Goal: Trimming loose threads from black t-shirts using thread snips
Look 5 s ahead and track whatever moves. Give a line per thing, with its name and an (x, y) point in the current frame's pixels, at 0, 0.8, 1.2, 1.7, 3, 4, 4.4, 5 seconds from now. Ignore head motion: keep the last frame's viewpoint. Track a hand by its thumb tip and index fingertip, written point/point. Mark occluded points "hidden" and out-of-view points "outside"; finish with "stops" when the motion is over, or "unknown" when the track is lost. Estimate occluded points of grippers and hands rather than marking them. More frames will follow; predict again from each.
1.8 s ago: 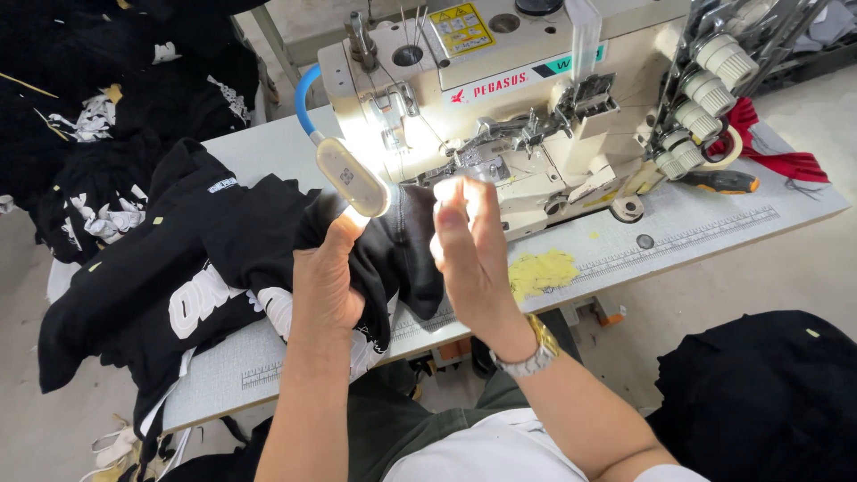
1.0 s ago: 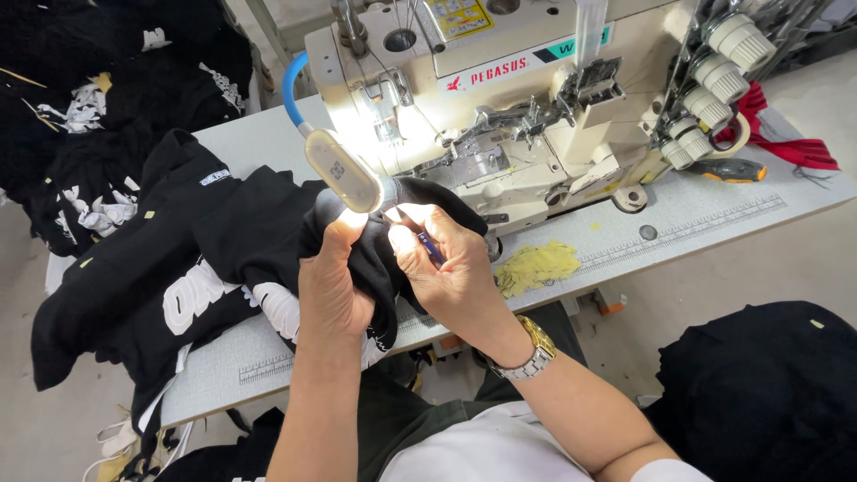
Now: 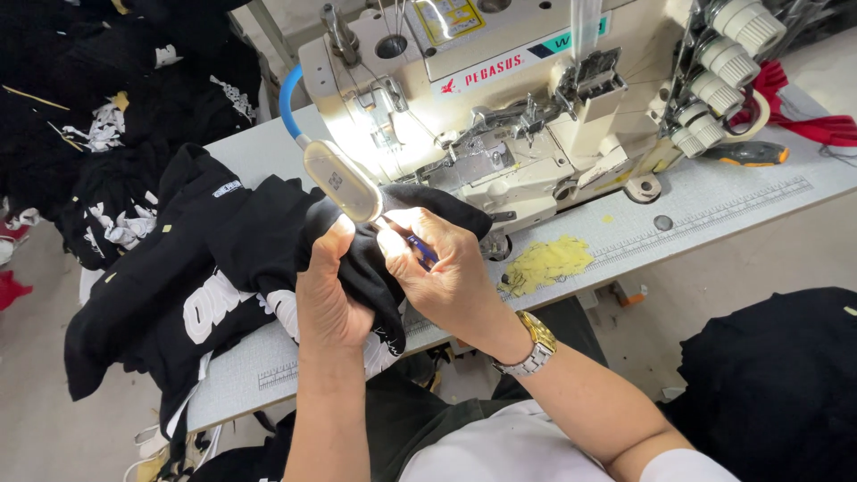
left hand: (353, 222)/(343, 219) (353, 222)/(347, 211) (351, 220)/(348, 202) (353, 224)/(347, 199) (356, 220)/(358, 211) (362, 230)/(355, 220) (362, 228)/(352, 222) (372, 239)/(362, 253)
right hand: (386, 234)/(387, 240) (384, 233)/(396, 242) (391, 235)/(401, 238) (387, 235)/(397, 238) (389, 242)/(392, 234) (387, 235)/(404, 249) (388, 236)/(407, 256) (407, 235)/(426, 250)

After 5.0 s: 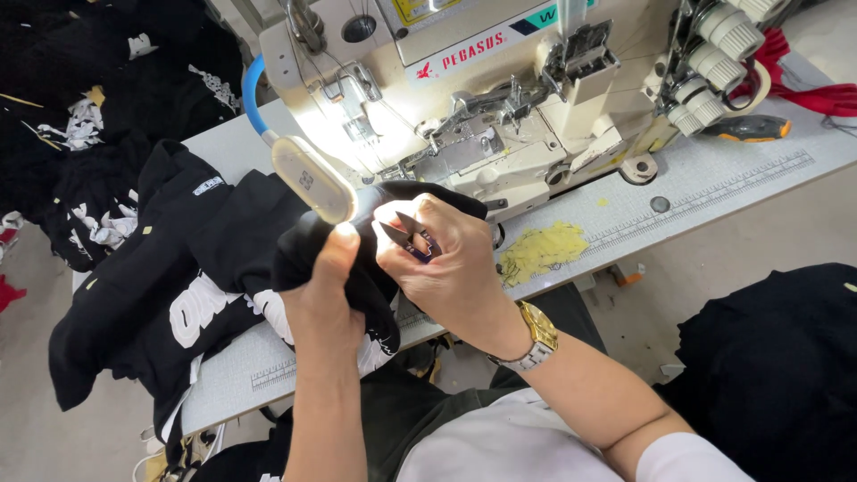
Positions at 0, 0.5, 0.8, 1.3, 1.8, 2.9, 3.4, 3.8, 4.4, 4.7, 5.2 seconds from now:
black t-shirt with white print: (362, 272) (368, 272) (366, 269) (359, 266) (350, 275) (351, 272) (350, 272) (355, 269) (365, 256) (367, 257) (374, 256)
blue-handled thread snips: (411, 236) (423, 209) (423, 204) (414, 218) (399, 241) (400, 240) (400, 238) (411, 239) (453, 180) (458, 186) (456, 197)
left hand: (354, 235)/(342, 250) (361, 233)/(349, 241) (360, 220)/(343, 227) (350, 225)/(331, 236) (350, 229)/(338, 220) (350, 228)/(338, 212) (354, 230)/(337, 228) (352, 227)/(340, 234) (358, 203)/(338, 201) (352, 203)/(337, 200) (354, 198)/(344, 189)
right hand: (388, 230)/(408, 246) (401, 233)/(411, 241) (397, 233)/(399, 232) (406, 228)/(398, 227) (366, 241)/(390, 247) (373, 233)/(388, 241) (378, 231)/(391, 242) (391, 230)/(399, 229) (402, 183)/(393, 201) (404, 181)/(395, 198) (412, 183)/(408, 205)

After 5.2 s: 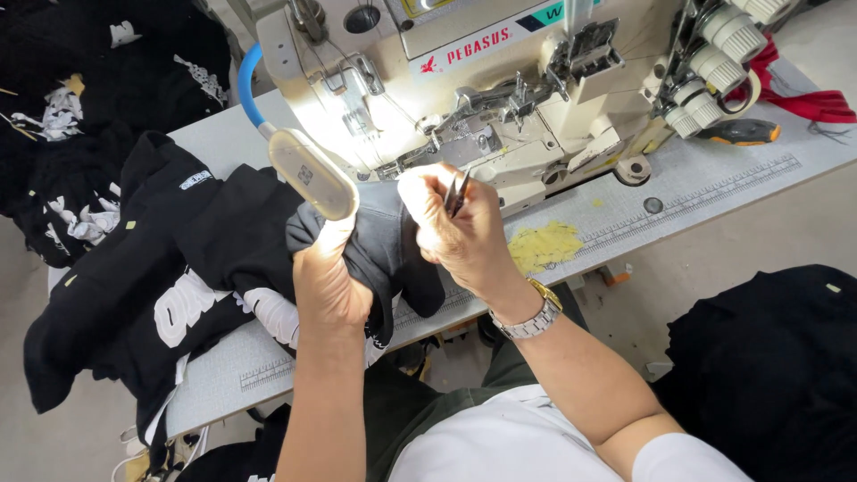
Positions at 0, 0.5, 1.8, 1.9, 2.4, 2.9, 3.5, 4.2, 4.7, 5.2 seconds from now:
black t-shirt with white print: (371, 254) (315, 259) (340, 250) (338, 251) (365, 250) (367, 258) (363, 255) (365, 253) (374, 257) (371, 259)
blue-handled thread snips: (457, 195) (441, 240) (476, 186) (469, 189) (448, 174) (440, 182) (456, 181) (468, 187) (472, 182) (468, 193)
left hand: (351, 195)/(341, 186) (357, 206)/(349, 192) (376, 206)/(375, 195) (384, 208)/(377, 195) (356, 187)/(331, 167) (348, 203)/(322, 202) (349, 189)/(325, 169) (350, 198)/(321, 177) (379, 213)/(332, 182) (367, 202)/(327, 177)
right hand: (412, 181)/(407, 203) (419, 213)/(418, 209) (428, 203)/(425, 214) (420, 209)/(423, 217) (392, 204)/(392, 206) (388, 216)/(392, 221) (402, 216)/(397, 211) (403, 206)/(406, 203) (409, 199)/(408, 197) (407, 209)/(405, 206)

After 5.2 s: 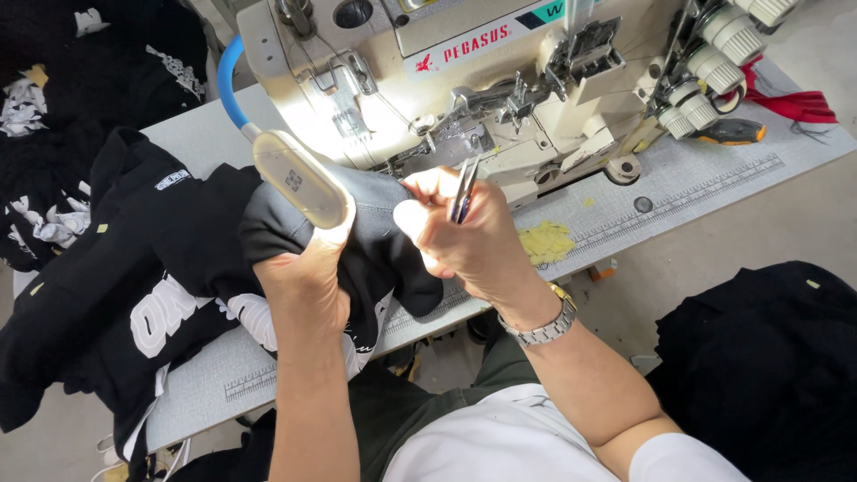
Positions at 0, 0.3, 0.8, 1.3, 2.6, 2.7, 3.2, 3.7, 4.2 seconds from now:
black t-shirt with white print: (363, 261) (356, 259) (365, 260) (341, 266) (353, 279) (346, 284) (365, 286) (374, 284) (394, 279)
blue-handled thread snips: (463, 193) (476, 199) (546, 190) (465, 233) (444, 272) (442, 274) (489, 245) (480, 213) (496, 225)
left hand: (358, 202)/(315, 177) (326, 204)/(306, 209) (284, 209)/(281, 244) (212, 198)/(206, 237) (412, 318)/(416, 331) (445, 348)/(449, 341) (288, 275)/(294, 265) (283, 299)/(274, 261) (357, 247)/(363, 232)
right hand: (400, 210)/(398, 207) (424, 217)/(426, 225) (488, 212)/(478, 206) (421, 231)/(421, 226) (458, 292)/(455, 294) (403, 283)/(433, 313) (439, 240)/(451, 266) (435, 198)/(426, 230) (423, 231)/(448, 271)

